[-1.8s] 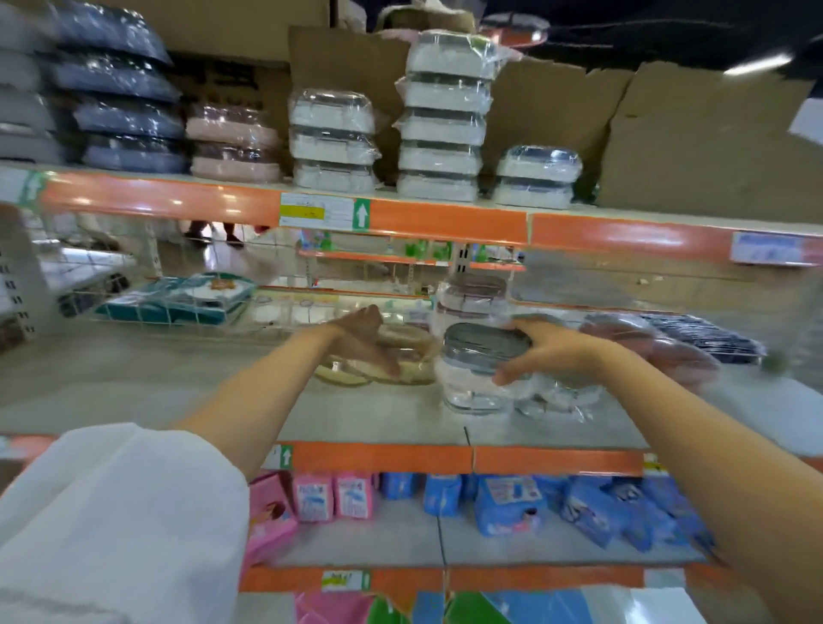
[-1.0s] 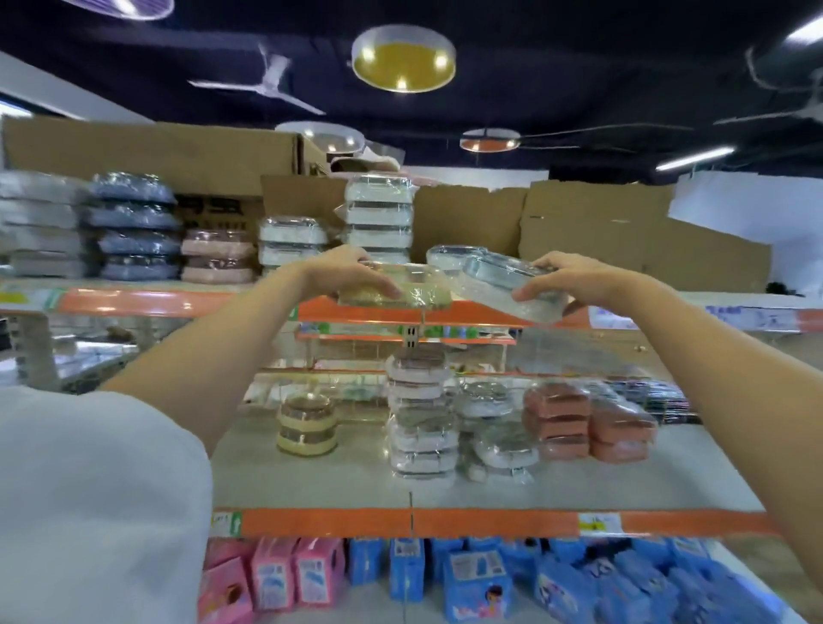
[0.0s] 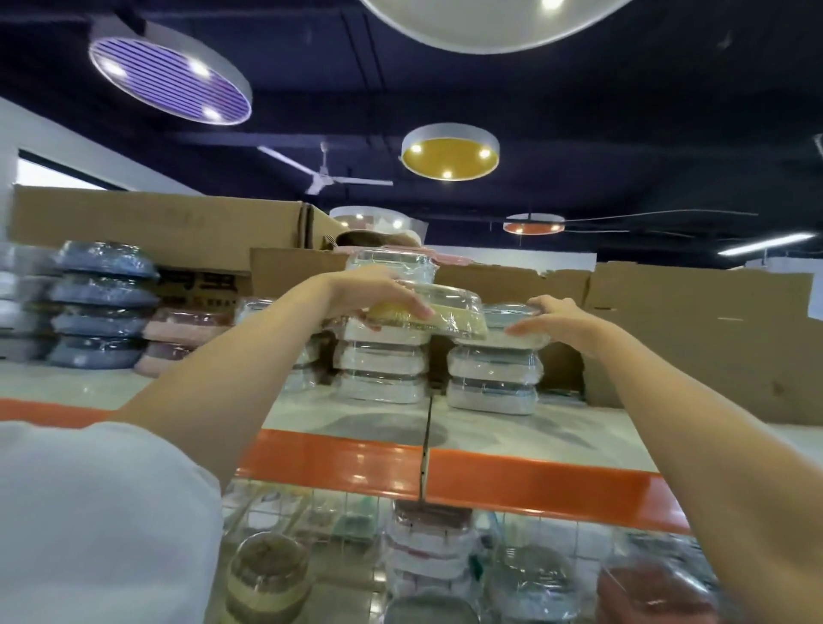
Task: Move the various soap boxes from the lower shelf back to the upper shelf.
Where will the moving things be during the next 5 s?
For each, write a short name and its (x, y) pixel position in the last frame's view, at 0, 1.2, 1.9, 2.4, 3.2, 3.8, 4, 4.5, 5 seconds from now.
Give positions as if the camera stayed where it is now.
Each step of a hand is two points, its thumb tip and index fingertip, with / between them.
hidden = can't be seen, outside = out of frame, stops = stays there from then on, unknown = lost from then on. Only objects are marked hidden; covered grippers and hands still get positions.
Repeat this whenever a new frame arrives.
yellow oval soap box: (431, 311) (623, 390) (603, 402) (605, 402) (599, 401) stops
left hand: (428, 316)/(424, 302) (648, 394)/(589, 355) (611, 406)/(563, 378) (589, 408)/(568, 409) (497, 471)/(465, 448) outside outside outside/(174, 595) (176, 592)/(189, 560)
right hand: (498, 329)/(523, 302) (675, 362)/(667, 373) (636, 392)/(645, 408) (652, 401)/(651, 398) (548, 457)/(562, 429) outside/(341, 605) outside/(294, 589) (246, 608)/(292, 549) (236, 594)/(301, 533)

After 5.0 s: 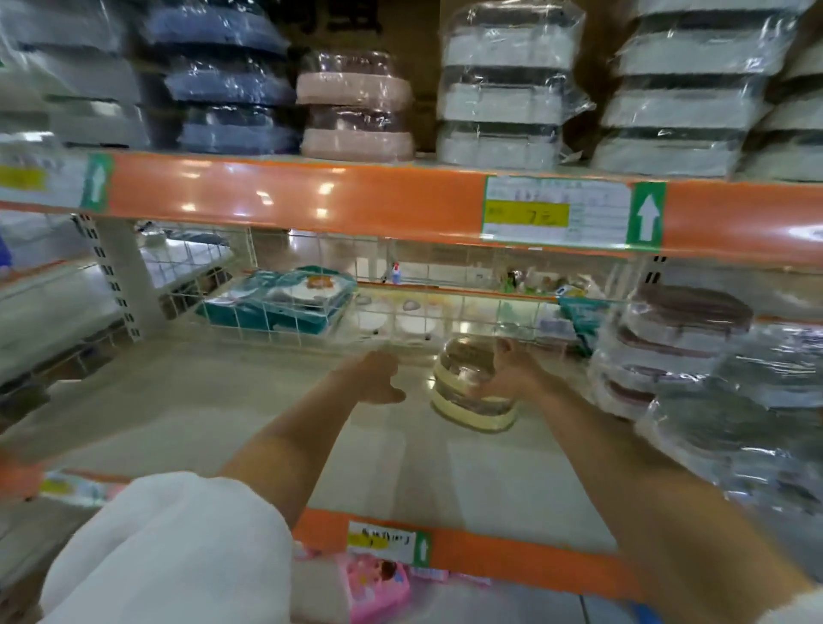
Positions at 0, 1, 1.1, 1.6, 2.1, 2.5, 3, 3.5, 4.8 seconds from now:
yellow oval soap box: (472, 369) (528, 370) (535, 373) outside hidden outside outside outside outside
yellow oval soap box: (472, 408) (472, 425) (474, 429) (732, 545) outside outside outside outside outside
left hand: (406, 387)/(396, 361) (467, 457)/(462, 374) (472, 462)/(465, 379) outside/(701, 474) outside outside outside outside outside
right hand: (462, 388)/(499, 336) (520, 394)/(561, 339) (525, 405)/(562, 345) outside unknown

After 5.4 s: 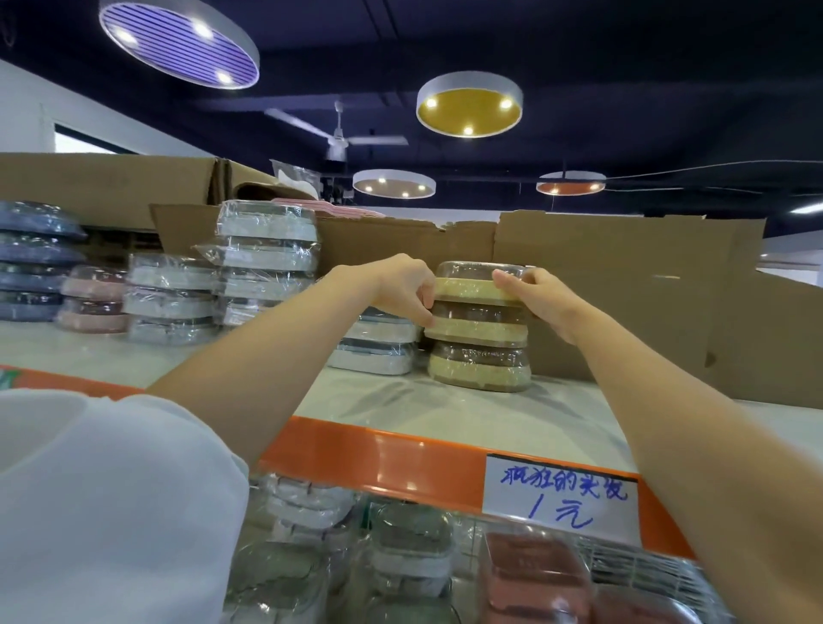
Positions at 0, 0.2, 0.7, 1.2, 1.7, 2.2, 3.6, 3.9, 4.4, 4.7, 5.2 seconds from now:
white soap box with gray-green lid: (272, 584) (272, 584) (272, 584) (272, 584) (272, 584) (267, 580) (376, 581) outside outside (587, 459) (660, 361)
white soap box with gray-green lid: outside outside outside outside outside outside outside outside outside (395, 478) (510, 322)
left hand: (436, 320)/(428, 306) (432, 339)/(422, 329) (409, 379)/(393, 368) (252, 541)/(253, 498) outside outside/(199, 587) outside/(271, 582) outside/(295, 620) outside/(389, 567) (354, 514)/(396, 414) (511, 335)/(464, 321)
right hand: (490, 269)/(514, 274) (510, 279)/(548, 274) (501, 361)/(539, 331) (342, 549)/(400, 502) outside/(292, 580) outside/(308, 536) outside/(412, 573) outside outside/(640, 613) (531, 554)/(669, 439) (648, 382)/(688, 352)

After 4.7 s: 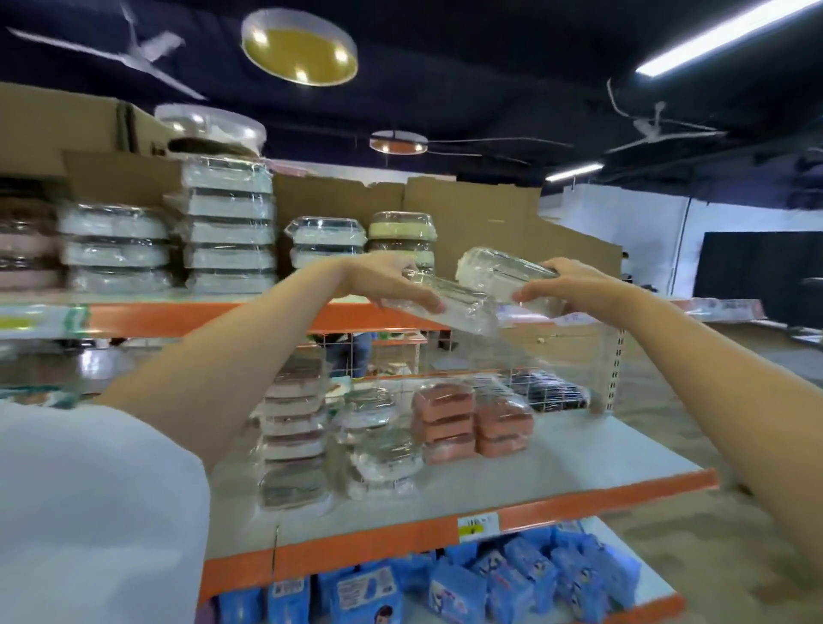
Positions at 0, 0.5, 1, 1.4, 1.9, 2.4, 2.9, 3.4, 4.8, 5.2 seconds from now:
white soap box with gray-green lid: (509, 279) (511, 260) (481, 281) stops
white soap box with gray-green lid: (444, 301) (455, 243) (460, 246) (462, 249) (470, 250) (475, 253) (474, 263) stops
left hand: (444, 306)/(424, 285) (456, 249)/(429, 245) (467, 244)/(442, 235) (471, 247)/(435, 228) (477, 248)/(437, 232) (482, 260)/(444, 243) (461, 289)/(449, 282) (457, 284)/(446, 281) (305, 489)/(296, 469) (296, 518)/(284, 463)
right hand: (504, 302)/(526, 278) (509, 269)/(519, 258) (486, 282)/(489, 265) (486, 289)/(475, 270) (487, 262)/(473, 256) (485, 259)/(479, 244) (485, 268)/(484, 250) (489, 265)/(505, 244) (407, 465)/(402, 449) (399, 477)/(390, 426)

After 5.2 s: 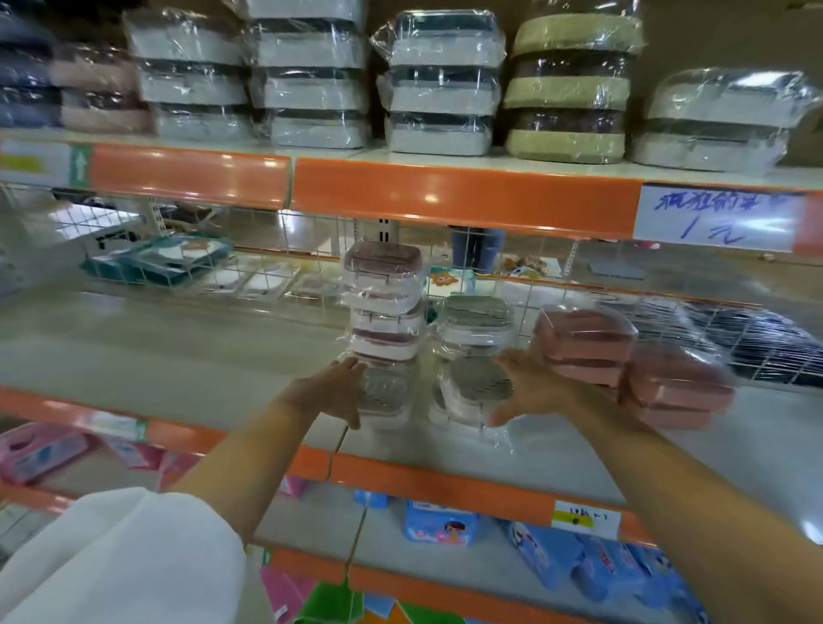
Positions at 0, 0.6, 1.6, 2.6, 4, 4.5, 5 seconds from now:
white soap box with gray-green lid: (382, 392) (392, 413) (757, 343) outside outside outside outside
white soap box with gray-green lid: (478, 387) (497, 394) outside (804, 25) (741, 49) stops
left hand: (361, 426)/(363, 362) (383, 444)/(364, 381) (818, 368)/(745, 305) outside outside (690, 47)/(658, 56) (714, 83)/(669, 88)
right hand: (488, 421)/(493, 351) (498, 433)/(522, 354) outside outside/(802, 26) outside outside outside

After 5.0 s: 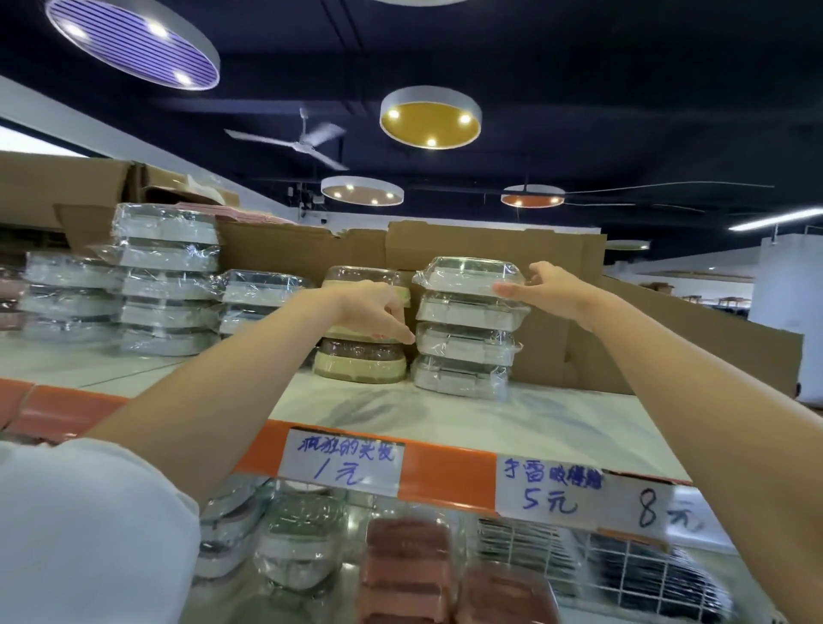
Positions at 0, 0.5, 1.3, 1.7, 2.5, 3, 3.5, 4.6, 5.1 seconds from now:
white soap box with gray-green lid: outside outside outside outside outside outside outside outside (434, 391)
white soap box with gray-green lid: (301, 525) (301, 525) (301, 525) (301, 525) (307, 527) (318, 526) (284, 570) (106, 452) (296, 314)
left hand: (417, 339)/(402, 336) (407, 377)/(378, 371) outside/(165, 616) outside (280, 572)/(275, 527) (299, 560)/(290, 499) (255, 620)/(252, 518) outside/(7, 467) (201, 339)/(262, 335)
right hand: (488, 286)/(527, 266) (497, 345)/(517, 299) outside/(318, 603) outside outside/(322, 605) outside/(351, 606) outside outside/(234, 583) (434, 426)/(471, 349)

